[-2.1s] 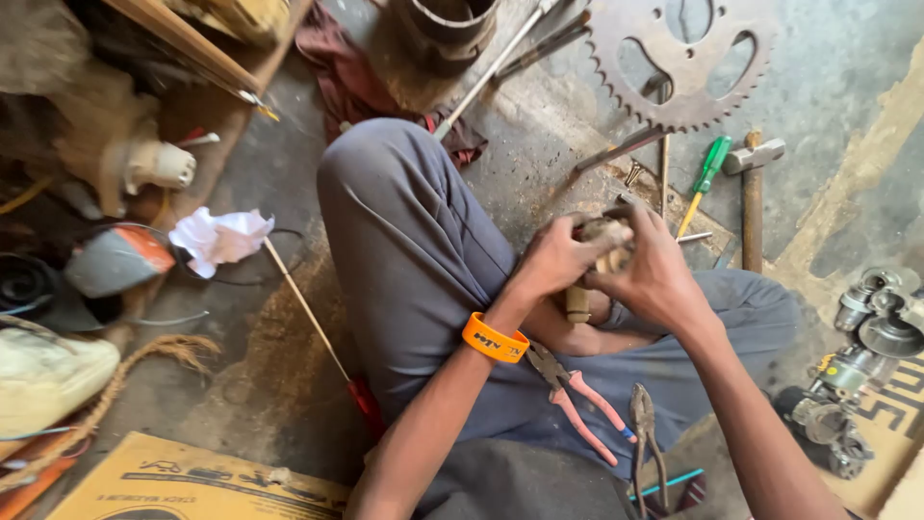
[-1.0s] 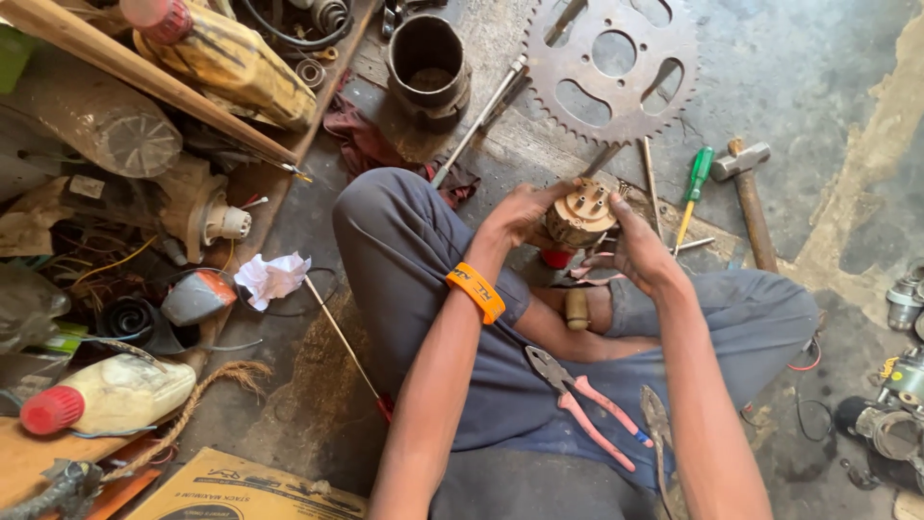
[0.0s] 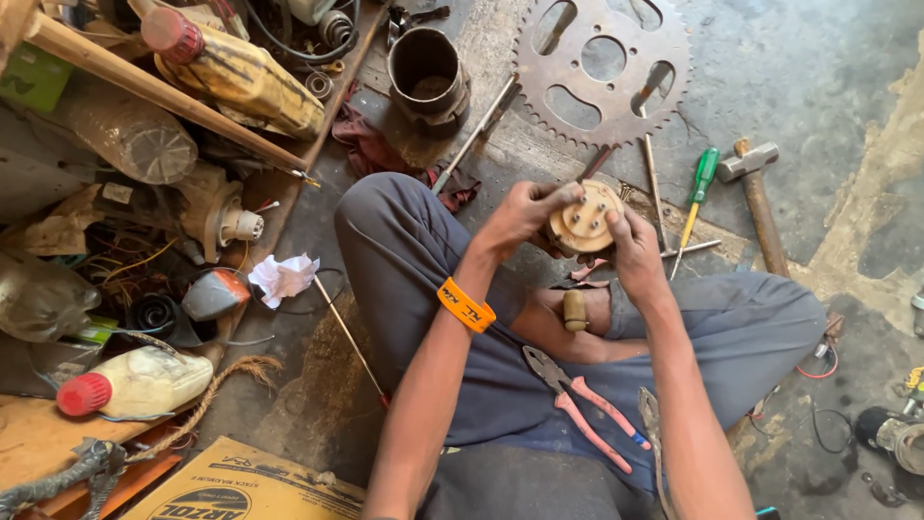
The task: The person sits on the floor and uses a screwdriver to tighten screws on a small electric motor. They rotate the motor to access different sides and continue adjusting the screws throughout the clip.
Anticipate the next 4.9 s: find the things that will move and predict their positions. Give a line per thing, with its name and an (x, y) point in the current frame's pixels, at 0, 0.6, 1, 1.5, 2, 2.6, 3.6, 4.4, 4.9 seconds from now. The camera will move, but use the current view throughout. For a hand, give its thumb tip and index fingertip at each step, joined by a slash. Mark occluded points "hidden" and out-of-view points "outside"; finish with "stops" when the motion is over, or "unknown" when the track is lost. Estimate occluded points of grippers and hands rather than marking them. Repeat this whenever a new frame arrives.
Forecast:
small electric motor with red end: (583, 221) (579, 214) (595, 205) (613, 202) (608, 202) (607, 203) (574, 220) (564, 210) (568, 242)
left hand: (572, 196)/(573, 207) (590, 185)/(589, 198) (588, 161)/(604, 184) (607, 233)/(605, 189) (617, 235)/(611, 203) (612, 223)/(604, 199) (589, 215)/(580, 222) (553, 189)/(554, 201) (575, 231)/(570, 214)
right hand: (613, 214)/(592, 208) (573, 261)/(585, 171) (579, 231)/(615, 165) (587, 223)/(634, 170) (586, 232)/(608, 166) (584, 227)/(607, 172) (557, 244)/(574, 171) (603, 227)/(595, 199) (586, 255)/(587, 229)

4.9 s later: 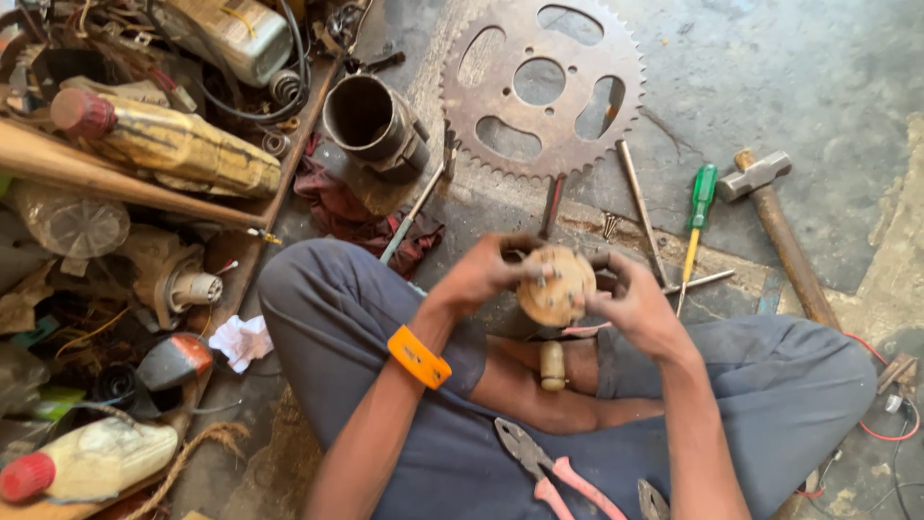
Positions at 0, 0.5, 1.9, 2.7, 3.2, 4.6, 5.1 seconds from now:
small electric motor with red end: (553, 286) (566, 289) (563, 300) (552, 306) (556, 307) (547, 302) (551, 310)
green-handled screwdriver: (694, 230) (694, 230) (694, 230) (694, 230) (694, 230) (754, 216) (715, 219)
left hand: (552, 277)/(554, 253) (561, 326)/(568, 267) (555, 314)/(567, 272) (549, 306)/(563, 272) (552, 308)/(568, 273) (544, 303)/(556, 270) (548, 313)/(561, 277)
right hand: (574, 299)/(576, 267) (587, 355)/(587, 272) (575, 340)/(581, 282) (569, 330)/(571, 275) (574, 335)/(572, 269) (736, 212)/(771, 187) (696, 220)/(714, 195)

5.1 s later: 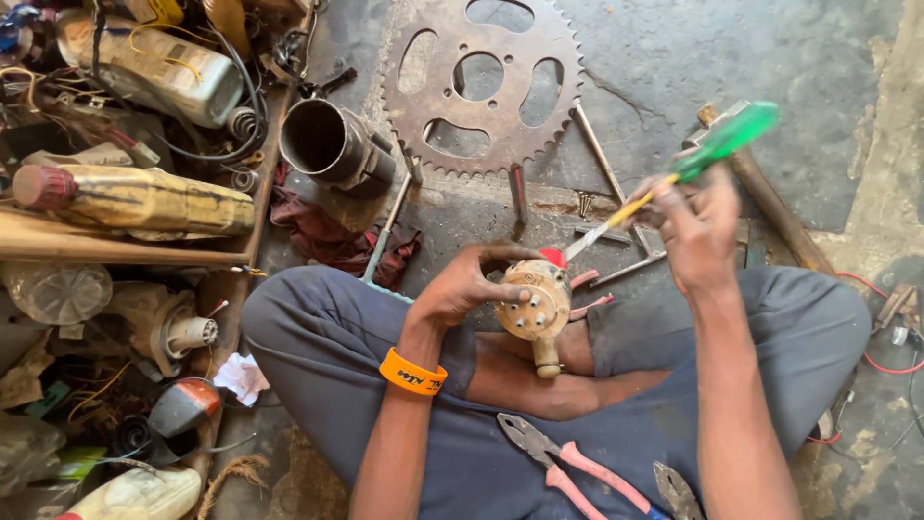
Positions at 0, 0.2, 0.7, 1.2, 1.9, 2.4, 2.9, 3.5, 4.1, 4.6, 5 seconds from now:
small electric motor with red end: (533, 296) (532, 296) (531, 291) (526, 285) (530, 273) (547, 256) (543, 228) (544, 226) (545, 223) stops
green-handled screwdriver: (673, 179) (670, 180) (677, 171) (659, 199) (645, 166) stops
small screw: hidden hidden hidden hidden hidden hidden (585, 208) (558, 250) (550, 250) (556, 248) (558, 245)
left hand: (529, 300)/(539, 261) (527, 301)/(539, 261) (525, 296)/(536, 257) (521, 287)/(531, 251) (524, 265)/(530, 239) (538, 244)/(542, 224) (522, 216)/(535, 207) (522, 215)/(536, 207) (525, 212)/(541, 206) stops
right hand: (660, 183)/(675, 154) (662, 183)/(676, 155) (662, 178)/(674, 151) (651, 204)/(675, 172) (607, 189)/(611, 172) (593, 191)/(598, 179) (596, 208)/(596, 195) (573, 256)/(570, 244) (565, 257)/(557, 245) (570, 252)/(563, 241) (567, 250)/(564, 234)

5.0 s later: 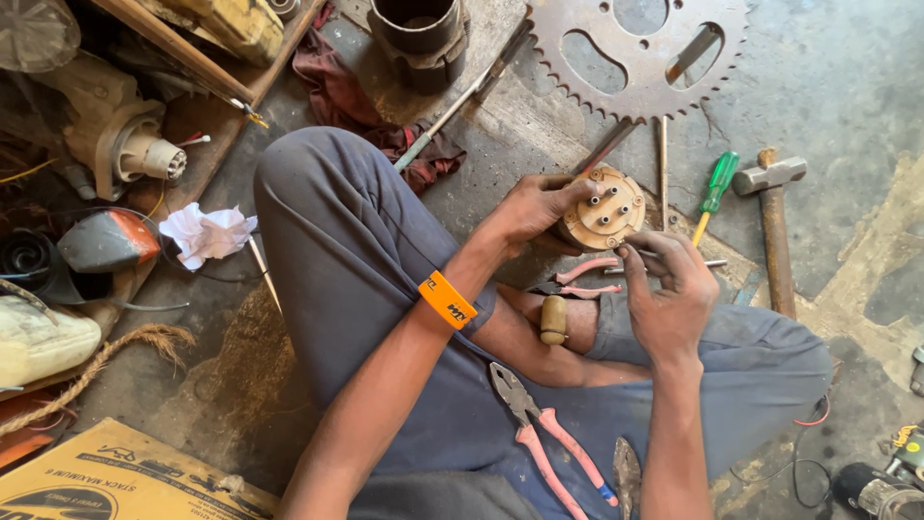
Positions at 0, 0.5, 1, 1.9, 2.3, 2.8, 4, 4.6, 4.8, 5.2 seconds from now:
small electric motor with red end: (601, 211) (597, 206) (591, 208) (599, 216) (604, 216) (607, 216) (590, 251) (560, 274) (559, 270) (559, 266)
green-handled screwdriver: (707, 209) (707, 209) (707, 209) (828, 225) (768, 210) (776, 217) (639, 204) stops
left hand: (596, 188)/(594, 192) (585, 184)/(590, 191) (591, 183)/(587, 186) (597, 195)/(593, 195) (599, 196)/(598, 197) (603, 195)/(599, 197) (572, 249)/(562, 226) (567, 325)/(578, 253) (567, 317)/(571, 260) (573, 311)/(572, 250)
right hand: (628, 250)/(635, 234) (693, 239)/(704, 216) (710, 237)/(721, 228) (810, 214)/(865, 186) (752, 206)/(797, 176) (761, 207)/(813, 180) (603, 276)/(620, 225) (574, 326)/(584, 256) (629, 288)/(627, 256) (637, 273)/(633, 261)

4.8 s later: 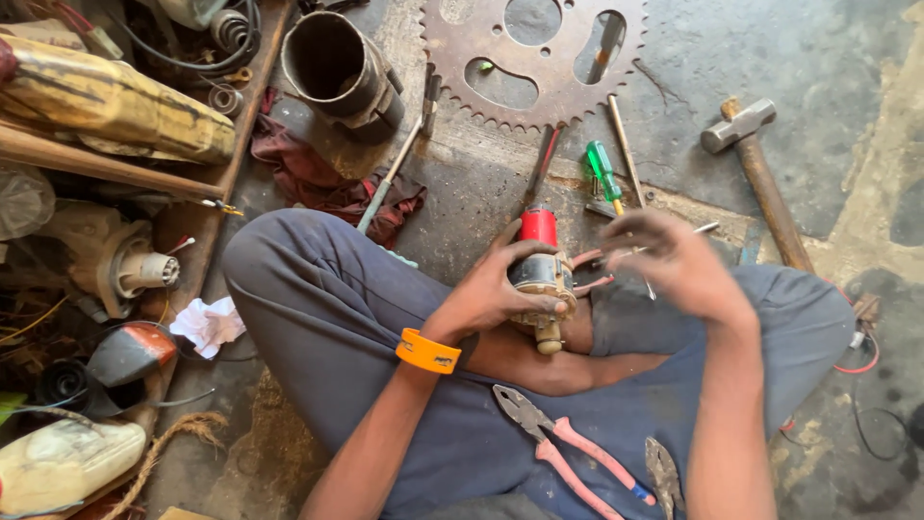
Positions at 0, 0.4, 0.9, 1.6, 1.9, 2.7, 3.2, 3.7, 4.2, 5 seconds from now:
small electric motor with red end: (540, 269) (538, 265) (529, 257) (540, 258) stops
small screw: hidden hidden hidden hidden (596, 254) (581, 259) (577, 262) (579, 269) (579, 269) hidden
left hand: (556, 313)/(551, 256) (560, 306)/(549, 246) (554, 284)/(544, 240) (566, 291)/(548, 232) (574, 288)/(548, 231) (574, 283)/(552, 228) (577, 281)/(553, 224) (573, 288)/(551, 227) stops
right hand: (612, 269)/(605, 237) (625, 250)/(619, 239) (587, 277)/(581, 272) (584, 271)/(586, 260) (607, 258)/(602, 248) (591, 265)/(592, 250) (590, 267)/(587, 250) (589, 276)/(597, 277) (592, 277)/(609, 286) (600, 276)/(587, 249)

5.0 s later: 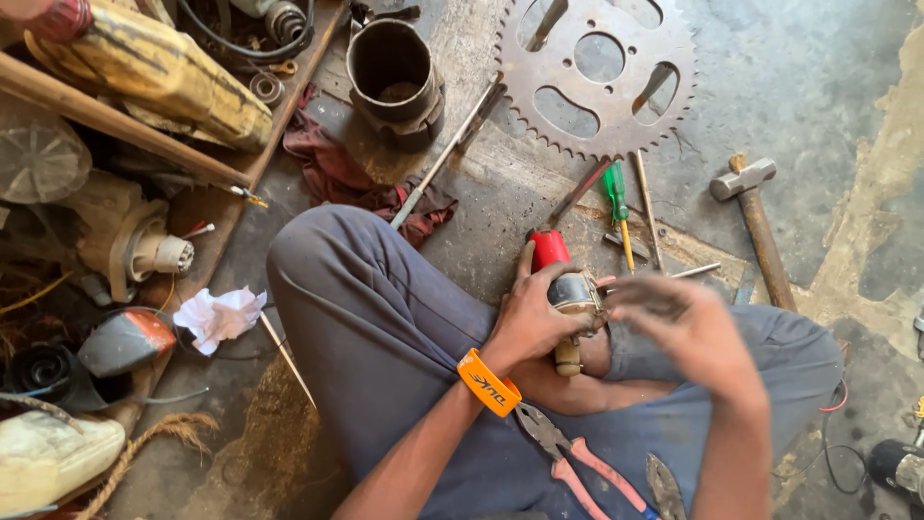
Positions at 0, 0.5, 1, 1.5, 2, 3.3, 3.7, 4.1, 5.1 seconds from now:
green-handled screwdriver: (621, 218) (652, 212) (782, 456) (737, 468) (656, 430) (653, 427) (674, 420) (675, 412) (693, 396)
right hand: (624, 315)/(613, 288) (645, 207)/(655, 189) (821, 488)/(810, 474) (743, 479)/(745, 456) (658, 462)/(658, 416) (654, 453)/(648, 420) (686, 432)/(686, 430) (690, 431)/(695, 432) (698, 426)/(740, 433)

